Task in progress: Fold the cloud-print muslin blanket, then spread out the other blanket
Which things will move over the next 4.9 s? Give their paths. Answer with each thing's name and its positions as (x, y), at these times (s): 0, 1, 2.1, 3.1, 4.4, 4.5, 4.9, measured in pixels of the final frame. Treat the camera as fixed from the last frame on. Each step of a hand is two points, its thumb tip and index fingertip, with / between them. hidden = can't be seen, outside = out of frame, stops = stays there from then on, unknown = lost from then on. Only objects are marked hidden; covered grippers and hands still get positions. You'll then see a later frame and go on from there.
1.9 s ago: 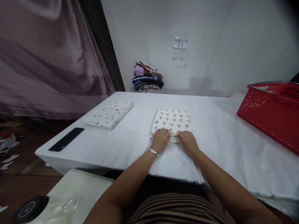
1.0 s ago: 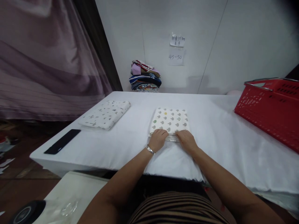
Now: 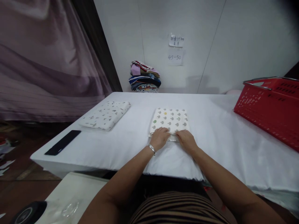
left hand: (169, 135)/(169, 137) (169, 133)/(168, 136) (162, 136)/(166, 135) (168, 135)/(168, 136) (159, 135)/(164, 132) (159, 135)/(164, 133) (163, 135)/(167, 134)

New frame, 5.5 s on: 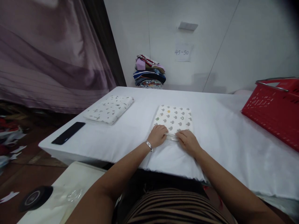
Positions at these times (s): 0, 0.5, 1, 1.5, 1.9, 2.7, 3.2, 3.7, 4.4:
left hand: (165, 135)/(168, 134) (168, 135)/(168, 134) (168, 134)/(168, 133) (166, 135)/(168, 134) (168, 138)/(169, 134) (169, 137)/(169, 133) (171, 136)/(171, 133) (170, 135)/(171, 133) (161, 132)/(164, 133)

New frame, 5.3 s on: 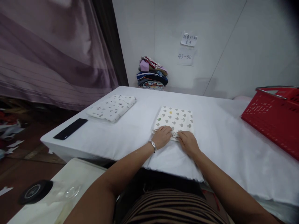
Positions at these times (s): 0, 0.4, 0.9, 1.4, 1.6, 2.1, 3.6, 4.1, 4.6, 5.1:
left hand: (171, 135)/(170, 136) (171, 135)/(170, 136) (164, 133)/(168, 131) (164, 132)/(166, 131) (165, 132)/(166, 131) (167, 137)/(165, 137) (163, 135)/(164, 132) (165, 134)/(163, 137) (163, 133)/(166, 127) (160, 131)/(164, 129)
right hand: (179, 137)/(177, 134) (176, 140)/(176, 133) (178, 138)/(176, 133) (174, 138)/(176, 135) (172, 136)/(172, 132) (174, 134)/(172, 130) (174, 135)/(172, 131) (174, 136)/(171, 132) (175, 137)/(171, 132) (173, 137)/(169, 133)

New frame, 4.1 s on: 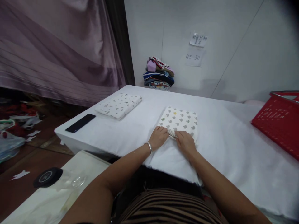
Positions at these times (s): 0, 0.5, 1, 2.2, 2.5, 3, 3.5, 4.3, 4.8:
left hand: (168, 134)/(166, 137) (166, 134)/(169, 127) (163, 132)/(167, 129) (169, 136)/(174, 134) (170, 137)/(174, 135) (169, 126)/(167, 126) (172, 129)/(172, 122) stops
right hand: (177, 137)/(175, 133) (178, 138)/(174, 133) (176, 138)/(172, 134) (193, 145)/(186, 138) (185, 144)/(181, 137) (184, 144)/(181, 139) (182, 122)/(186, 117) (189, 124)/(196, 121) (189, 124)/(199, 122)

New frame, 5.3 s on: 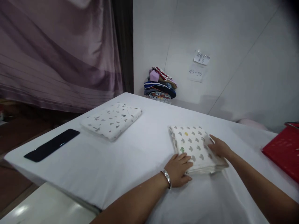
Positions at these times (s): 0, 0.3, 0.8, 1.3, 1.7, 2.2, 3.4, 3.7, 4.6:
white cloud-print muslin blanket: (195, 149) (195, 148) (196, 147) (190, 148) (192, 149) (193, 149) (195, 147) (197, 150) (205, 159)
left hand: (192, 182)/(195, 164) (192, 183)/(195, 166) (193, 185)/(197, 166) (190, 183)/(195, 165) (191, 183)/(195, 165) (189, 181)/(195, 165) (188, 177)/(195, 166) (188, 177)/(195, 167) (194, 199)/(198, 180)
right hand: (206, 143)/(208, 135) (186, 144)/(185, 135) (173, 138)/(173, 130) (185, 135)/(186, 128) (196, 136)/(197, 131) (196, 134)/(198, 129) (213, 150)/(216, 149) (217, 153)/(217, 151) (201, 176)/(196, 163)

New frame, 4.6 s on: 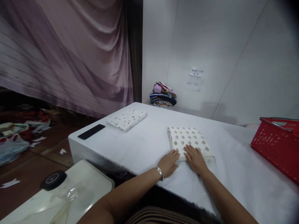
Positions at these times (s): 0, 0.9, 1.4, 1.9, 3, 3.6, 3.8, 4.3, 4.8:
left hand: (177, 167)/(181, 156) (165, 134)/(165, 130) (169, 130)/(170, 125) (168, 129)/(171, 128) (168, 131)/(168, 127) (172, 142)/(170, 145) (176, 146)/(172, 149) (185, 158)/(182, 160) (169, 135)/(167, 129)
right hand: (185, 155)/(183, 148) (191, 162)/(192, 149) unknown

